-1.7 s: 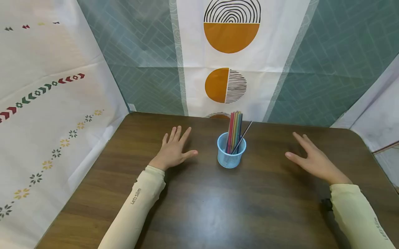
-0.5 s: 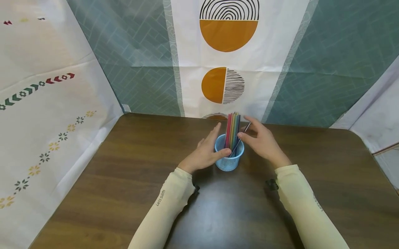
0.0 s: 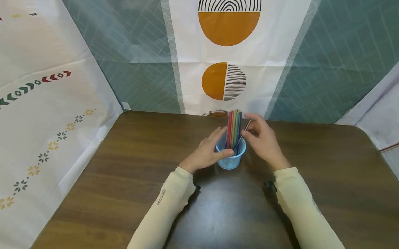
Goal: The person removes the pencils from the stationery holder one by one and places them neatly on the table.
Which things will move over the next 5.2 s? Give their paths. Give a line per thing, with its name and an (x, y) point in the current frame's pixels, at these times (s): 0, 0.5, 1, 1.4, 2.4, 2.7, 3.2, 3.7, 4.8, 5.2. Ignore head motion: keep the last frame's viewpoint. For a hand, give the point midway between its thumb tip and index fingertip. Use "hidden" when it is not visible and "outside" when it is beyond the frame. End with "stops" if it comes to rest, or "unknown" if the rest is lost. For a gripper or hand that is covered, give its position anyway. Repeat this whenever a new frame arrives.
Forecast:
dark blue pencil: (240, 138) (243, 137) (244, 138) (245, 136) (244, 135) (244, 135) (247, 132) (247, 133) (244, 133) (251, 133)
right hand: (243, 123) (248, 120) (249, 119) (252, 117) (253, 118) (254, 117) (260, 115) (264, 116) (264, 120) (269, 118)

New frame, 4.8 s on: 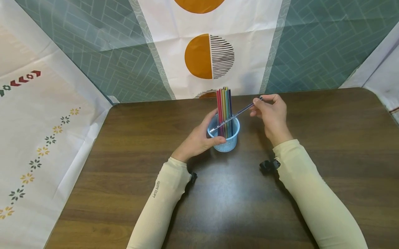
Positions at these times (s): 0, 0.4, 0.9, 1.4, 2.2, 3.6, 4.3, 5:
dark blue pencil: (236, 115) (243, 114) (264, 112) (267, 125) (262, 134) (263, 145) stops
right hand: (256, 98) (262, 95) (278, 89) (268, 95) (260, 107) (257, 119) (256, 118) (257, 113)

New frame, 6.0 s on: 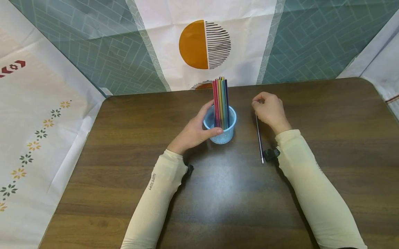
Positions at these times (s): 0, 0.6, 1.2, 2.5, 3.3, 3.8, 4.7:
dark blue pencil: (228, 105) (228, 105) (227, 104) (233, 104) (237, 102) (239, 101) (244, 97)
right hand: (253, 101) (237, 95) (225, 102) (230, 102) (234, 99) (237, 97) (242, 88)

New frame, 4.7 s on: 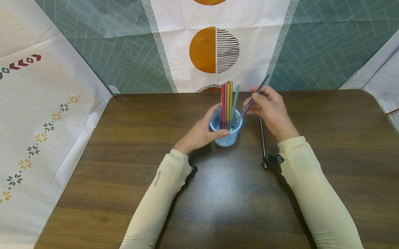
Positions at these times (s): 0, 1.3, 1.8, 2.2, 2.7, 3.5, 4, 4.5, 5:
dark blue pencil: (251, 102) (267, 94) (272, 95) (273, 100) (275, 114) (271, 132) (269, 138) stops
right hand: (249, 92) (280, 74) (283, 75) (280, 77) (275, 90) (266, 110) (265, 117) stops

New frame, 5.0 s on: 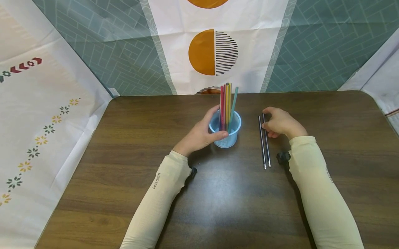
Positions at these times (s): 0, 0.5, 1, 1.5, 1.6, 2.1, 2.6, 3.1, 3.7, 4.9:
teal pencil: (233, 109) (233, 109) (233, 109) (233, 109) (233, 109) (234, 109) (235, 110) (241, 108) (243, 108) (245, 108)
right hand: (261, 119) (261, 118) (255, 107) (231, 104) (229, 105) (230, 107) (234, 108) (240, 106) (242, 104) (248, 101)

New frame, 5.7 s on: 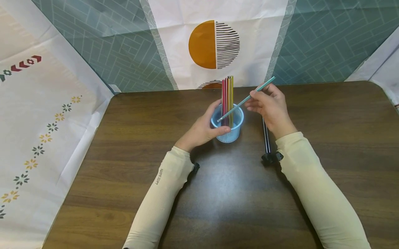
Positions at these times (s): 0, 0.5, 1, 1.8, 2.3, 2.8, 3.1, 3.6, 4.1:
teal pencil: (246, 99) (243, 103) (250, 100) (264, 90) (271, 89) (275, 88) (277, 88) (281, 98) (279, 114)
right hand: (251, 91) (249, 95) (256, 94) (278, 73) (285, 69) (289, 67) (291, 67) (291, 73) (281, 89)

